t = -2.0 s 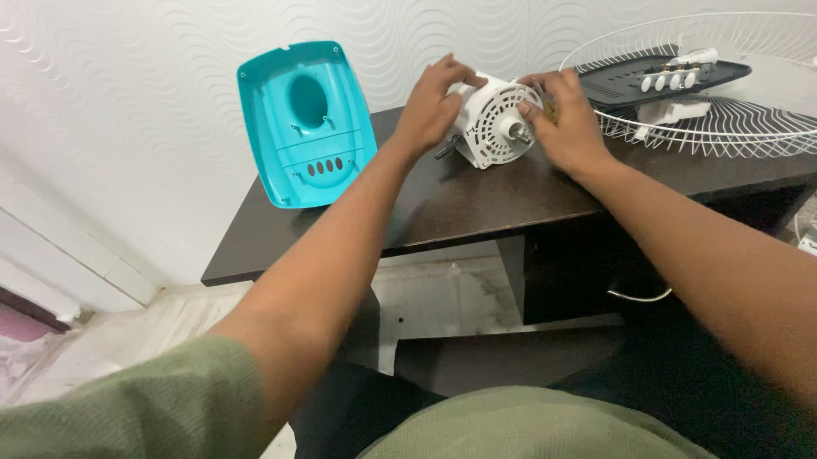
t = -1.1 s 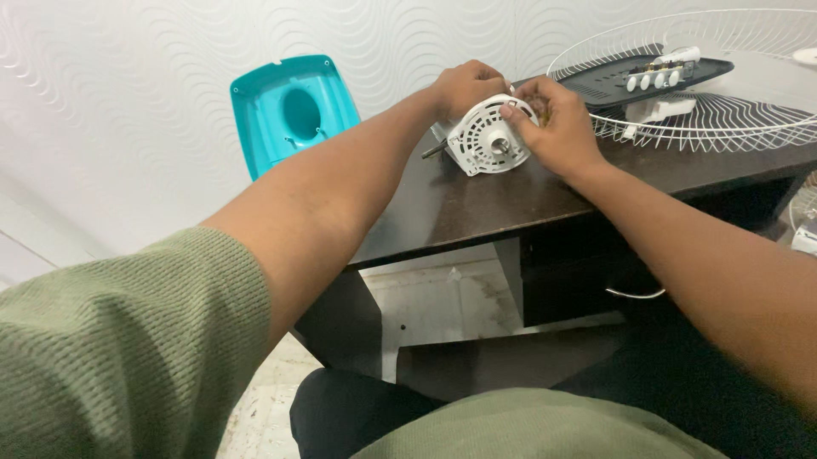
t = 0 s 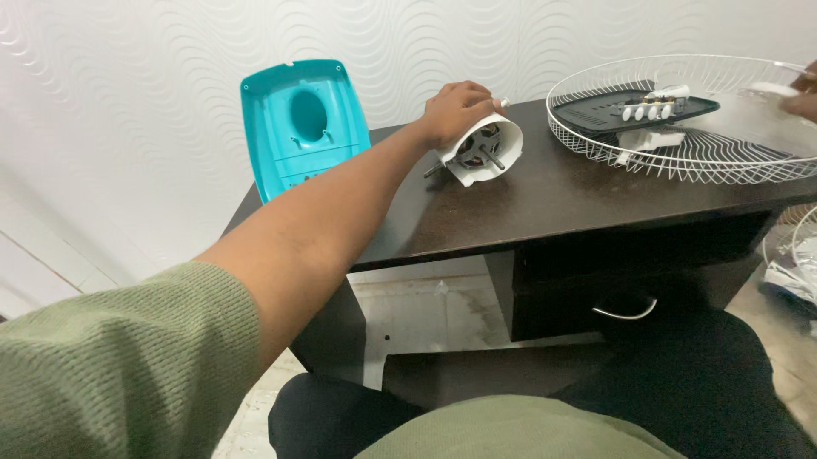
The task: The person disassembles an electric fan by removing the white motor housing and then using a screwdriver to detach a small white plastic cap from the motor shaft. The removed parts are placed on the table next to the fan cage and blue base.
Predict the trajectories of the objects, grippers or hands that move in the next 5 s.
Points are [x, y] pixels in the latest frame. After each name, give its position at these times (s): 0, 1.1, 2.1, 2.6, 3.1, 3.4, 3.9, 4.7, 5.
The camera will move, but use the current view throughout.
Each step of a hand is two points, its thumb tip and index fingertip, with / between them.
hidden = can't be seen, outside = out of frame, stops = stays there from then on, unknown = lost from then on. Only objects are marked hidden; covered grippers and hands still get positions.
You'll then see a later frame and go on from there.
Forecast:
white motor housing: [483, 144] [487, 144] [495, 138] [491, 127] [488, 138] [488, 137] [491, 142] [502, 147] [500, 146]
round white vented motor cover: [774, 91] [759, 123] stops
metal fan motor: [477, 148] [479, 177] [504, 180] [499, 176] [505, 170] [506, 167] [506, 171] [527, 178] [528, 174]
yellow screwdriver: hidden [555, 145] [566, 136] [568, 130] [574, 131] [570, 128] [589, 127] [566, 135] [559, 144]
small white oscillation knob: [503, 103] hidden [456, 99] [450, 74] [451, 108] [449, 111] [460, 113] hidden hidden
left hand: [498, 109]/[499, 114] [460, 120]/[456, 107] [488, 148]/[445, 88] [498, 148]/[434, 69] [480, 139]/[436, 92] [477, 133]/[434, 99] [467, 128]/[444, 102] [485, 158]/[456, 101] [482, 154]/[453, 98]
right hand: [759, 48]/[775, 60] [525, 151]/[522, 153] [542, 150]/[539, 137] [538, 134]/[539, 139] [540, 142]/[537, 133] [548, 137]/[537, 131] [552, 138]/[546, 134] [545, 140]/[537, 139] [538, 154]/[528, 147]

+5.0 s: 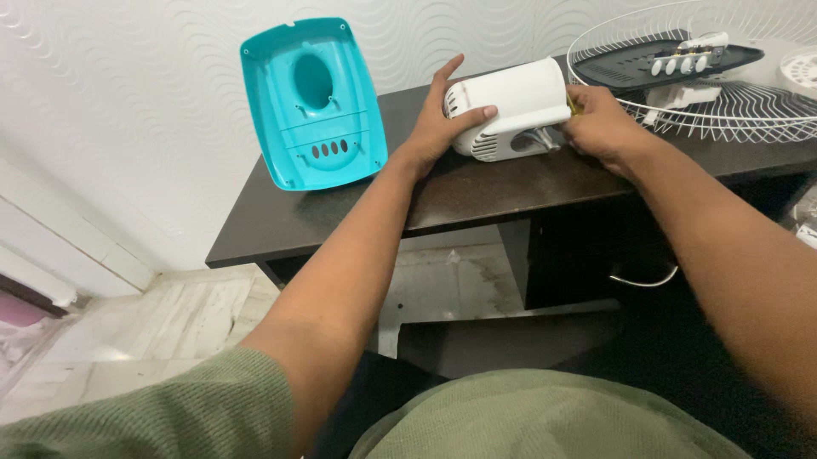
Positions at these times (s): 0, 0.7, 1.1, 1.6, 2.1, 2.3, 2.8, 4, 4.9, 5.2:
white motor housing: [509, 107] [506, 104] [499, 105] [485, 102] [484, 100] [480, 94] [458, 58] [447, 58] [449, 74] [460, 67]
metal fan motor: [539, 136] [553, 130] [568, 112] [566, 103] [570, 102] [578, 94] [563, 101] [505, 132] stops
yellow screwdriver: [572, 103] [601, 84] [626, 75] [639, 72] [647, 66] [655, 66] [632, 79] hidden hidden hidden
left hand: [491, 116]/[458, 56] [476, 95]/[449, 62] [470, 87]/[449, 62] [454, 80]/[435, 64] [452, 80]/[432, 66] [448, 76]/[429, 61] [423, 63]/[397, 42] [380, 50]/[440, 38] [401, 54]/[446, 46] [410, 55]/[445, 50]
right hand: [550, 115]/[539, 108] [566, 89]/[558, 87] [593, 79]/[584, 72] [611, 72]/[605, 60] [624, 69]/[621, 53] [635, 59]/[631, 41] [610, 73]/[613, 39] unknown

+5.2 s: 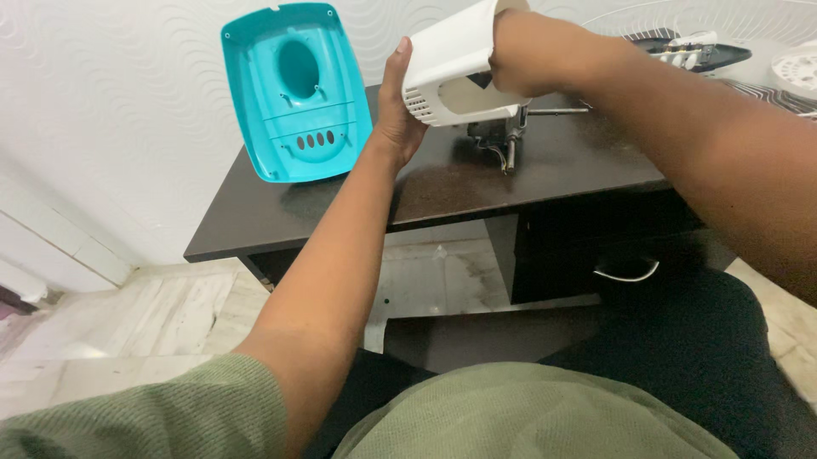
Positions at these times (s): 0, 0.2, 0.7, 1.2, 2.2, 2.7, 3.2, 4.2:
white motor housing: [453, 64] [457, 65] [463, 64] [467, 63] [479, 63] [441, 58] [436, 59] [461, 33]
left hand: [403, 50]/[438, 46] [406, 48]/[440, 45] [412, 48]/[440, 48] [414, 44]/[440, 40] [413, 54]/[443, 28] [390, 43]/[432, 35] [385, 45]/[437, 39] [419, 51]/outside
right hand: [506, 74]/[503, 54] [501, 76]/[495, 63] [452, 113]/[475, 84] [468, 110]/[463, 78] [457, 99]/[445, 49] [477, 58]/[464, 36] [486, 76]/[483, 61] [464, 74]/[441, 42]

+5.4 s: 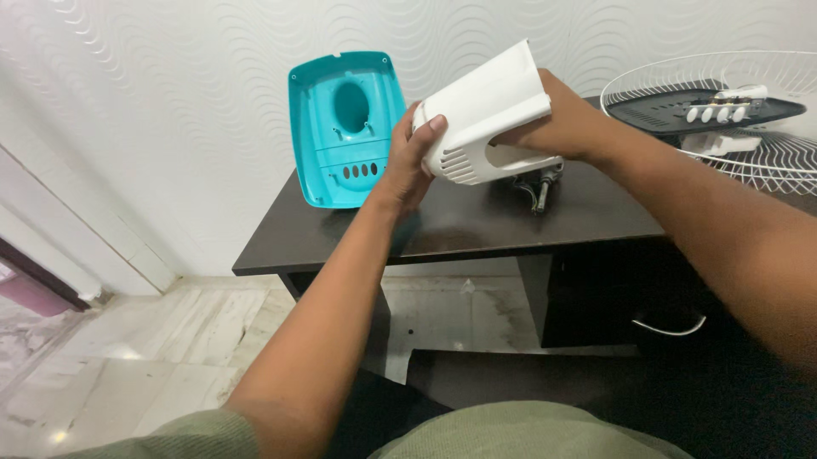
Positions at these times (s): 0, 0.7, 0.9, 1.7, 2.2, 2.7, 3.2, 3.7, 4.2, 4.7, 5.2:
white motor housing: [485, 115] [478, 80] [474, 88] [473, 115] [468, 157] [464, 168] [470, 175] [467, 175] [453, 154] [471, 59] [473, 55]
yellow screwdriver: hidden hidden [509, 55] [528, 88] [524, 122] [538, 110] [455, 125] [452, 143] [496, 44] [657, 78] [655, 72]
small white oscillation knob: hidden hidden [447, 101] [458, 138] [455, 148] [453, 160] [464, 137] [474, 114] [486, 91] [672, 109] [648, 102]
left hand: [441, 119]/[451, 98] [467, 147]/[455, 97] [466, 155]/[465, 114] [454, 139]/[433, 108] [465, 189]/[429, 131] [472, 221]/[404, 120] [474, 220]/[410, 115] [477, 218]/[412, 117] [474, 204]/[394, 121] [486, 112]/[409, 38] [463, 70]/[433, 63]
right hand: [494, 141]/[484, 102] [498, 44]/[516, 56] [480, 76]/[509, 79] [486, 117]/[501, 96] [489, 165]/[502, 138] [485, 135]/[496, 123] [470, 161]/[461, 145] [483, 179]/[478, 171] [485, 78]/[477, 69] [646, 110]/[652, 96] [636, 99]/[653, 85]

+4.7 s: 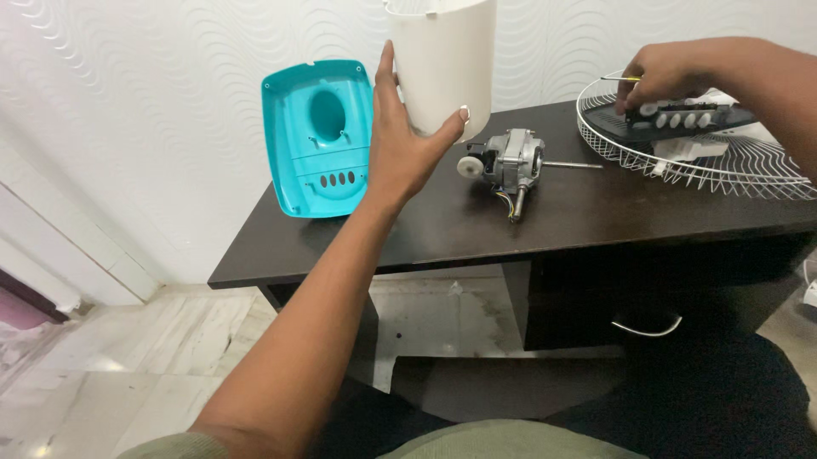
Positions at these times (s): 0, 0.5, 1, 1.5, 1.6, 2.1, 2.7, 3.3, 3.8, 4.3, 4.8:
white motor housing: [443, 66] [443, 62] [506, 38] [668, 35] [673, 49] [661, 67] [641, 76] stops
metal fan motor: [509, 159] [509, 159] [509, 159] [519, 155] [520, 156] [512, 163] [505, 169] [494, 150] [494, 145] [491, 133] [490, 127]
yellow screwdriver: [631, 79] [629, 73] [574, 38] [707, 23] [723, 21] [704, 52] [577, 143] [516, 134] [520, 125] [533, 113] [540, 131]
small white oscillation knob: [646, 110] [622, 103] [625, 99] stops
left hand: [462, 116]/[383, 42] [438, 75]/[409, 66] [500, 45]/[442, 37] [530, 182]/[527, 121] [526, 189]/[527, 132] [531, 166]/[498, 142] [502, 173]/[509, 144] [489, 118]/[503, 121] [510, 178]/[497, 118] [507, 155]/[491, 113] [505, 135]/[487, 107]
right hand: [621, 111]/[627, 96] [611, 100]/[627, 86] [523, 71]/[560, 22] [676, 57]/[712, 36] [681, 76]/[718, 43] [669, 88]/[703, 44] [574, 152]/[572, 134] [520, 143]/[516, 139] [514, 128]/[519, 137] [529, 116]/[525, 131] [543, 118]/[524, 125]

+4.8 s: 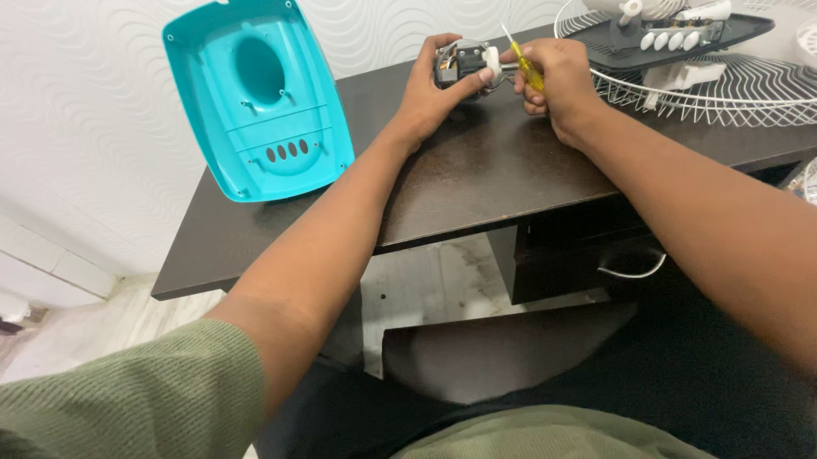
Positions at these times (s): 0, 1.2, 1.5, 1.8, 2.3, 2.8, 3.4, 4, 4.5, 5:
metal fan motor: [465, 66] [430, 64] [430, 63] [436, 59] [439, 64] [446, 64] [450, 65] [457, 65] stops
yellow screwdriver: [526, 68] [498, 56] [493, 55] [502, 63] [510, 60] [498, 68] [498, 68] [503, 75] [494, 71] [503, 77]
left hand: [485, 76]/[460, 40] [388, 37]/[420, 25] [396, 42]/[420, 29] [402, 41]/[428, 32] [407, 43]/[426, 30] [417, 37]/[436, 27] [424, 42]/[443, 27] [432, 50]/[450, 32] [434, 49]/[455, 33] [438, 49]/[459, 32]
right hand: [529, 50]/[507, 60] [482, 57]/[480, 46] [480, 60]/[483, 49] [487, 64]/[489, 52] [493, 59]/[494, 50] [481, 71]/[481, 57] [482, 71]/[482, 59] [490, 68]/[489, 80] [485, 80]/[488, 61] [490, 77]/[497, 70]

